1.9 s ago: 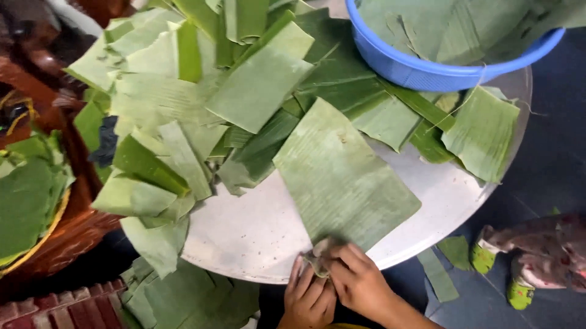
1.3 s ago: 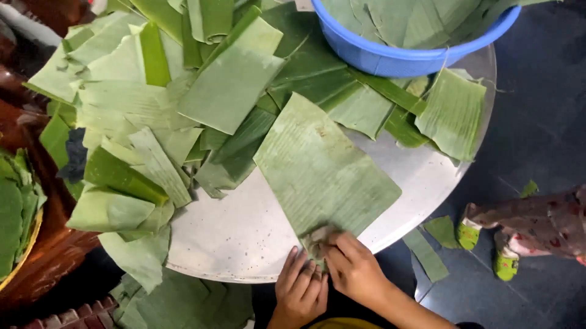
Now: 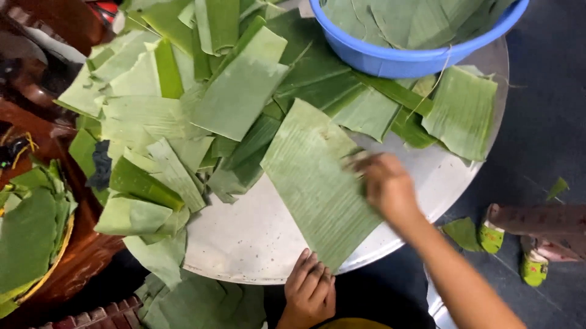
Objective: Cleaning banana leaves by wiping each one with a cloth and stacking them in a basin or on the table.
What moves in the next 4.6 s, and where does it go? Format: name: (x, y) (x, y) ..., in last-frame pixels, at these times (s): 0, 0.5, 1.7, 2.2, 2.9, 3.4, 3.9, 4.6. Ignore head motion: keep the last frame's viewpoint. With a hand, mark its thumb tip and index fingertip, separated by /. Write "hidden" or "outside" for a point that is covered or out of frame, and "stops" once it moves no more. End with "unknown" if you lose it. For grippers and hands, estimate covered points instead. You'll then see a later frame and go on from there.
small brownish wiping cloth: (358, 164) (331, 213) (307, 220) (308, 216) (326, 166) (325, 190) (343, 138) (326, 156)
shorter cut banana leaf: (320, 183) (331, 194) (339, 201) (338, 201) (338, 204) (334, 201) (339, 203) (345, 207)
left hand: (333, 280)/(330, 272) (325, 257)/(319, 240) (332, 256)/(299, 214) (330, 258)/(301, 216) (331, 254)/(291, 213) (331, 255)/(290, 211) (337, 255)/(312, 219) (332, 251)/(313, 227)
right hand: (368, 175)/(356, 174) (342, 214)/(332, 206) (322, 217)/(316, 219) (323, 215)/(318, 211) (338, 172)/(326, 169) (334, 203)/(326, 198) (354, 149)/(338, 147) (336, 159)/(331, 155)

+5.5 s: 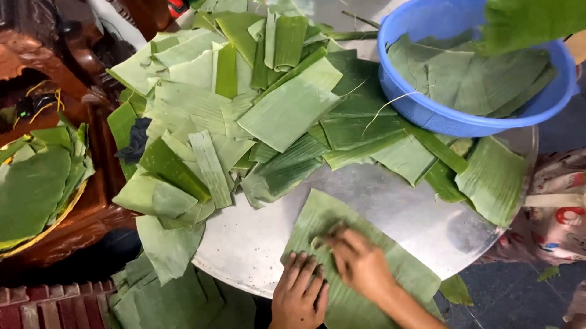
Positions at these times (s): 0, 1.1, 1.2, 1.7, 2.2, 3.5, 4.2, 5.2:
small brownish wiping cloth: (325, 240) (328, 200) (329, 192) (303, 212) (304, 270) (412, 195) (427, 184) (326, 245)
shorter cut banana leaf: (359, 267) (360, 276) (358, 273) (365, 252) (369, 252) (361, 278) (309, 203) (320, 216)
left hand: (327, 282)/(322, 271) (317, 280)/(317, 274) (315, 281)/(316, 274) (305, 278)/(299, 260) (308, 269)/(292, 228) (296, 276)/(296, 285) (305, 271)/(301, 254) (317, 290)/(317, 274)
right hand: (336, 246)/(324, 243) (339, 199)/(330, 208) (342, 202)/(330, 205) (320, 210)/(312, 213) (321, 257)/(304, 264) (425, 188)/(425, 178) (425, 201)/(426, 189) (339, 257)/(331, 237)

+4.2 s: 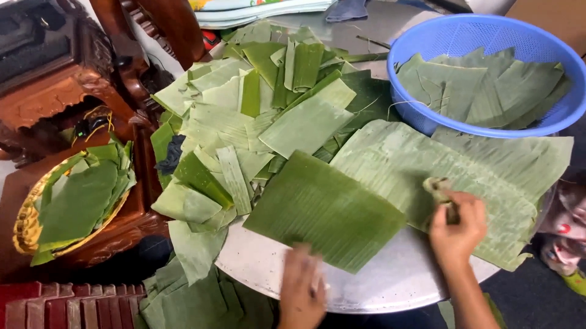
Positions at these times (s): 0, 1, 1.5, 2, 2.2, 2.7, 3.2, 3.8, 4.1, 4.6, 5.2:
small brownish wiping cloth: (440, 195) (340, 251) (388, 222) (361, 206) (323, 253) (328, 228) (336, 199) (415, 193) (372, 228) (365, 227) (291, 270)
shorter cut banana leaf: (323, 210) (334, 224) (339, 245) (342, 243) (353, 251) (376, 272) (374, 273) (342, 270) (160, 289) outside (189, 319)
long banana leaf with ragged end: (435, 189) (435, 189) (435, 189) (435, 189) (435, 189) (435, 189) (435, 189) (435, 189) (359, 193) (380, 234) (401, 249)
left hand: (318, 274)/(315, 258) (329, 292)/(330, 277) (324, 300)/(329, 286) (322, 300)/(325, 286) (311, 299)/(316, 287) (304, 302)/(306, 296) (304, 301)/(303, 302) (284, 288)/(275, 275) outside (154, 324)/(133, 324) (315, 310)/(315, 303)
right hand: (439, 211)/(440, 200) (352, 264)/(345, 244) (395, 247)/(393, 247) (368, 223)/(369, 225) (340, 262)/(336, 261) (350, 238)/(340, 245) (347, 214)/(344, 211) (420, 201)/(419, 194) (384, 230)/(378, 222) (371, 237)/(370, 232) (310, 272)/(293, 270)

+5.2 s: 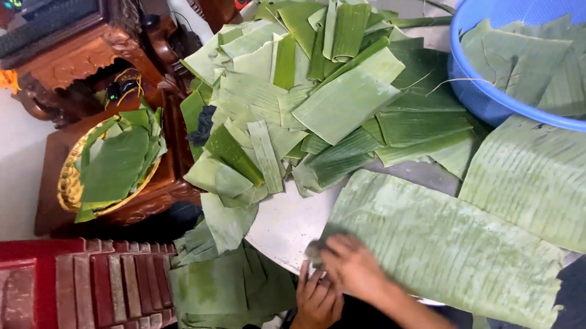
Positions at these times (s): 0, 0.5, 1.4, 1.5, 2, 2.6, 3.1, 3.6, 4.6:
small brownish wiping cloth: (317, 251) (309, 232) (444, 212) (423, 200) (488, 249) (447, 257) (382, 216) (338, 227) (489, 178)
long banana leaf with ragged end: (441, 247) (442, 244) (438, 237) (424, 224) (400, 214) (399, 216) (401, 215) (401, 216) (406, 220)
left hand: (339, 293)/(339, 285) (338, 288)/(336, 277) (365, 277)/(366, 263) (384, 280)/(390, 264) (380, 276)/(383, 260) (377, 281)/(382, 267) (365, 277)/(374, 268) (366, 275)/(372, 271) (413, 277)/(412, 267)
right hand: (336, 255)/(319, 252) (333, 233)/(325, 229) (456, 233)/(459, 229) (431, 223)/(434, 215) (487, 275)/(483, 271) (456, 281)/(452, 268) (402, 241)/(398, 240) (359, 230)/(357, 231) (520, 265)/(543, 269)

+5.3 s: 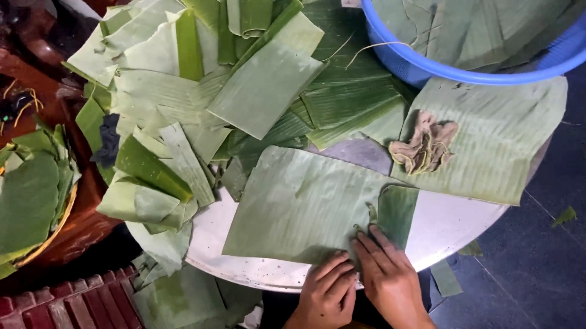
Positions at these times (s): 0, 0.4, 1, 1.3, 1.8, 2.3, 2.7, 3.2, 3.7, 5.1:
small brownish wiping cloth: (424, 146) (424, 146) (413, 138) (529, 141) (466, 159) (452, 160) (334, 260) (324, 250) (304, 193) (228, 206)
long banana leaf with ragged end: (320, 208) (337, 213) (337, 213) (291, 186) (296, 187) (322, 197) (312, 194) (311, 191) (314, 201) (324, 230)
left hand: (352, 279)/(355, 275) (359, 275)/(360, 265) (345, 268)/(350, 264) (263, 224)/(265, 229) (279, 227)/(234, 212) (324, 268)/(305, 232) (344, 310)/(334, 296) (325, 309)/(325, 299) (330, 305)/(330, 300) (323, 293)/(321, 294)
right hand: (363, 257)/(352, 242) (450, 269)/(484, 240) (423, 149)/(411, 141) (541, 140)/(551, 122) (466, 168)/(468, 154) (450, 169)/(453, 154) (331, 285)/(326, 273) (323, 265)/(320, 258) (311, 202)/(310, 203) (231, 213)/(231, 218)

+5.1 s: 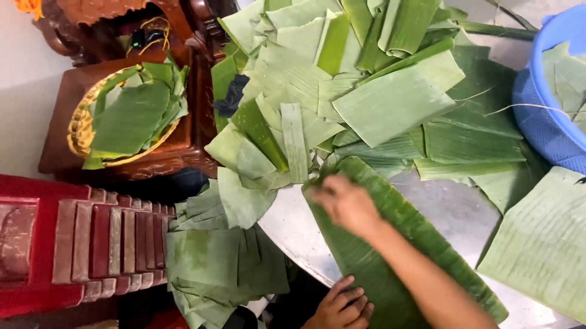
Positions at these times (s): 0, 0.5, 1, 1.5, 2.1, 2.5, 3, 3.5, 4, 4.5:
small brownish wiping cloth: (318, 190) (503, 198) (521, 209) stops
long banana leaf with ragged end: (394, 251) (376, 234) (318, 200) (323, 221) (342, 226) (347, 221) (348, 227) (352, 228) (329, 223) (350, 228)
left hand: (372, 309)/(370, 309) (335, 254)/(323, 245) (288, 235)/(294, 218) (280, 231)/(265, 224) (420, 274)/(433, 244) (422, 273)/(433, 240) (358, 254)/(362, 234) (363, 250)/(353, 232) (358, 251)/(357, 232) (365, 244)/(374, 213)
right hand: (318, 197)/(314, 201) (509, 193)/(511, 177) (401, 244)/(413, 207) (407, 254)/(411, 231) (433, 285)/(439, 267) outside (433, 295)/(461, 271) (436, 276)/(470, 255) (370, 258)/(365, 244) (440, 275)/(443, 244)

